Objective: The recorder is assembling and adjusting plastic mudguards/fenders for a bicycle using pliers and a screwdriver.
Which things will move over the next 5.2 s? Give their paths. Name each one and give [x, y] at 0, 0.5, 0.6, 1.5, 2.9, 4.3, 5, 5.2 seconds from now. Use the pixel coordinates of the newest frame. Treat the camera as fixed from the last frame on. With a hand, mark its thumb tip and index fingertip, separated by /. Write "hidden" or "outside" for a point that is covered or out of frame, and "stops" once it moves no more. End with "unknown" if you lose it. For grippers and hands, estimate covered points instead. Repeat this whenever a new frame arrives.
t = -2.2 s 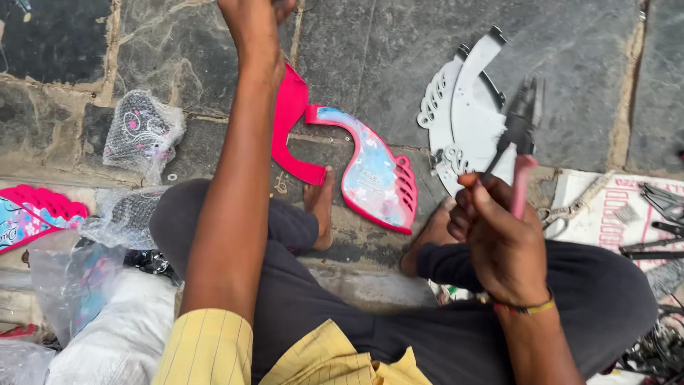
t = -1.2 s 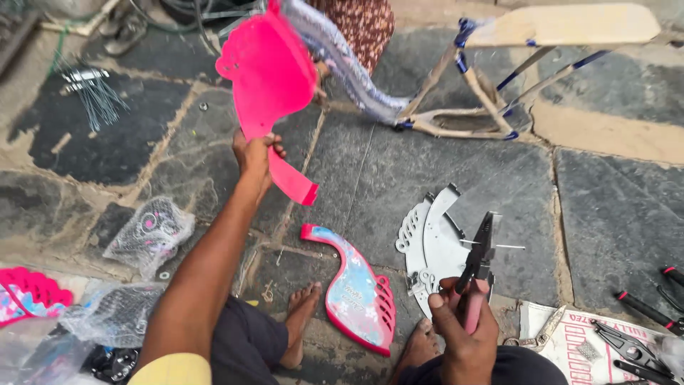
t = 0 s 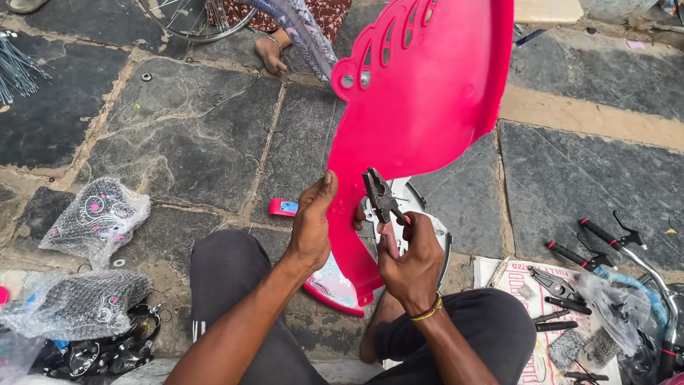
pink-handled pliers: [383, 205] [435, 229] [458, 247] [481, 215] [512, 209] [532, 202] [393, 206] [374, 205]
pink floral plastic guard: [411, 112] [396, 110] [379, 104] [305, 176] [247, 209] stops
pink floral plastic guard: [329, 283] [329, 283] [329, 283] [329, 283] [316, 267] [290, 244] stops
grey plastic guard with floral face: [405, 201] [405, 201] [405, 201] [405, 201] [405, 201] [404, 191] [381, 212] [402, 220]
thin metal pin: [395, 198] [467, 232] [483, 240] [501, 194] hidden hidden hidden [379, 187]
left hand: [327, 174]/[355, 191] [354, 215]/[342, 169] [352, 214]/[322, 165] [290, 199]/[303, 199] [281, 272]/[281, 265] [383, 200]/[375, 190] [329, 197]/[333, 188] [334, 204]/[339, 178]
right hand: [386, 238]/[404, 220] [397, 243]/[420, 232] [409, 246]/[432, 240] [429, 244]/[451, 239] [496, 220]/[476, 218] [481, 226]/[488, 215] [400, 242]/[409, 214] [388, 246]/[394, 213]

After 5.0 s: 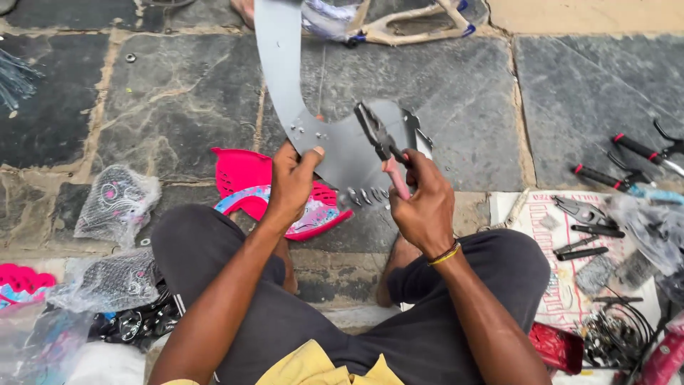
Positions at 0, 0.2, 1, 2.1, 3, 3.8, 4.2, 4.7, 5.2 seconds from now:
pink-handled pliers: [385, 148] [365, 150] [351, 159] [349, 148] [337, 154] [332, 152] [319, 150] [321, 148] [323, 146]
grey plastic guard with floral face: [347, 148] [379, 156] [376, 157] [369, 166] [374, 172] [354, 170] [336, 170] [319, 170] [325, 208]
thin metal pin: hidden [368, 128] [356, 146] hidden [346, 141] [341, 145] [332, 146] [333, 144] [336, 138]
left hand: [316, 148]/[320, 138] [320, 154]/[323, 125] [327, 164]/[334, 144] [318, 156]/[311, 125] [329, 167]/[325, 130] [328, 166]/[320, 134] [323, 151]/[306, 142] [322, 151]/[303, 143] [326, 147]/[306, 146]
right hand: [397, 187]/[404, 155] [385, 194]/[388, 156] [376, 192]/[377, 160] [366, 183]/[367, 163] [357, 186]/[362, 162] [348, 181]/[353, 168] [337, 183]/[343, 166] [328, 174]/[340, 166] [337, 179]/[346, 169]

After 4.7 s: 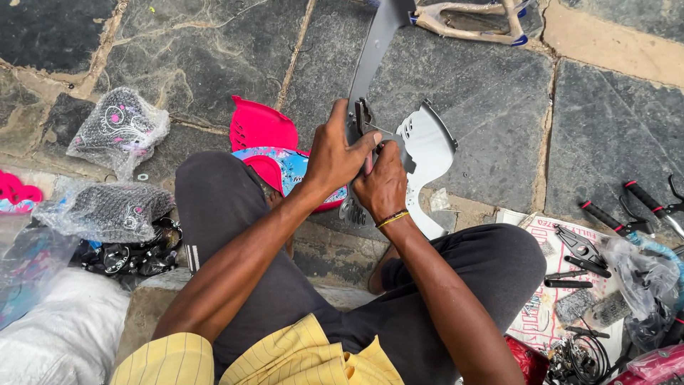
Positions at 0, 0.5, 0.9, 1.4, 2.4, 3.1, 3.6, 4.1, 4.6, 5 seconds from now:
pink-handled pliers: [366, 130] [370, 130] [373, 131] [386, 125] [384, 136] [384, 136] [375, 137] [382, 133] [499, 157] [387, 199]
grey plastic guard with floral face: [374, 155] [366, 196] [368, 205] [378, 182] [406, 150] [407, 154] [398, 149] [389, 146] [321, 117] [335, 139]
thin metal pin: [379, 130] [385, 125] [386, 124] [388, 126] [392, 129] [395, 127] hidden hidden hidden hidden
left hand: [377, 135]/[359, 122] [381, 133]/[358, 126] [382, 137]/[359, 131] [374, 155]/[376, 121] [356, 128]/[358, 98] [356, 128]/[359, 102] [363, 136]/[366, 112] [352, 127]/[356, 120] [297, 125]/[286, 115] [300, 162]/[297, 158]
right hand: [365, 159]/[381, 154] [374, 167]/[387, 159] [381, 174]/[392, 162] [393, 171]/[400, 153] [394, 181]/[408, 163] [395, 185]/[405, 165] [386, 178]/[397, 160] [397, 170]/[411, 154] [503, 193]/[510, 178] [390, 217]/[401, 210]

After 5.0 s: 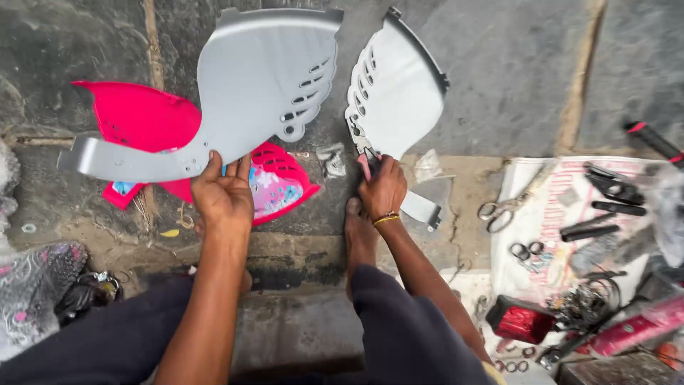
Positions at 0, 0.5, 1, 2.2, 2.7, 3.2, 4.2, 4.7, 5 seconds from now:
pink-handled pliers: [361, 145] [433, 127] [410, 129] [406, 176] [401, 148] [401, 151] [402, 159] [348, 191] [348, 184]
grey plastic guard with floral face: [254, 86] [316, 90] [278, 89] [415, 108] stops
grey plastic guard with black clip: [398, 94] [400, 93] [517, 98] stops
small clear bag of fasteners: [332, 160] [332, 160] [332, 160] [332, 160] [300, 170] hidden hidden hidden hidden
left hand: [208, 153]/[206, 139] [273, 129]/[269, 123] [234, 137]/[232, 129] [317, 157]/[324, 144] [309, 202]/[325, 191] [333, 154]/[335, 149] [333, 167]/[342, 160] [332, 174]/[343, 163] [332, 177]/[343, 163]
right hand: [368, 171]/[382, 159] [417, 151]/[436, 147] [411, 165]/[417, 156] [391, 199]/[402, 189] [408, 170]/[407, 153] [413, 179]/[408, 157] [394, 196]/[406, 180] [349, 214]/[372, 204] [349, 213]/[370, 202]

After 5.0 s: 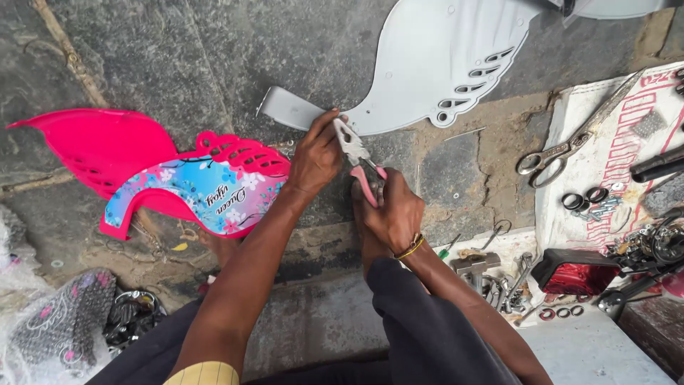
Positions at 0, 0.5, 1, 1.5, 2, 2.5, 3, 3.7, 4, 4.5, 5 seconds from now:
pink-handled pliers: [355, 154] [430, 118] [368, 121] [278, 148] [443, 284] outside outside outside outside outside outside
grey plastic guard with floral face: [430, 62] [430, 62] [430, 62] [431, 152] [339, 359] outside [283, 377] [261, 381] [271, 295] outside outside
left hand: [337, 145]/[347, 128] [324, 148]/[318, 139] [295, 147]/[301, 162] [300, 162]/[288, 155] [276, 380]/[93, 383] unknown
right hand: [359, 188]/[384, 172] [418, 151]/[440, 142] [387, 153]/[401, 122] [322, 169]/[317, 132] [406, 339]/[451, 274] outside outside outside outside outside outside

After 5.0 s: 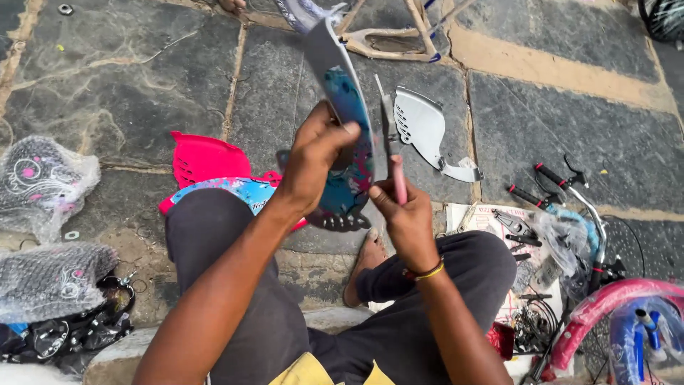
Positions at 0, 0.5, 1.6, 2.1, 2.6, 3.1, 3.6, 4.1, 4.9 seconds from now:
pink-handled pliers: [392, 142] [433, 134] [392, 203] [390, 198] [380, 186] [378, 191] [385, 190] [377, 184] [429, 166]
grey plastic guard with floral face: [344, 171] [349, 199] [345, 183] [346, 180] [348, 175] [346, 166] [343, 161] [335, 154] [294, 237]
left hand: [345, 121]/[356, 116] [348, 130]/[351, 143] [331, 116]/[337, 141] [342, 126]/[347, 138] [352, 145]/[341, 146] [349, 139]/[340, 151] [349, 142]/[339, 154] [348, 154]/[348, 159] [306, 169]/[276, 149]
right hand: [370, 192]/[374, 194] [409, 173]/[401, 188] [395, 235]/[409, 237] [396, 230]/[411, 239] [391, 227]/[401, 221] [392, 231]/[403, 229] [402, 231]/[410, 224] [392, 221]/[402, 219] [440, 198]/[448, 204]

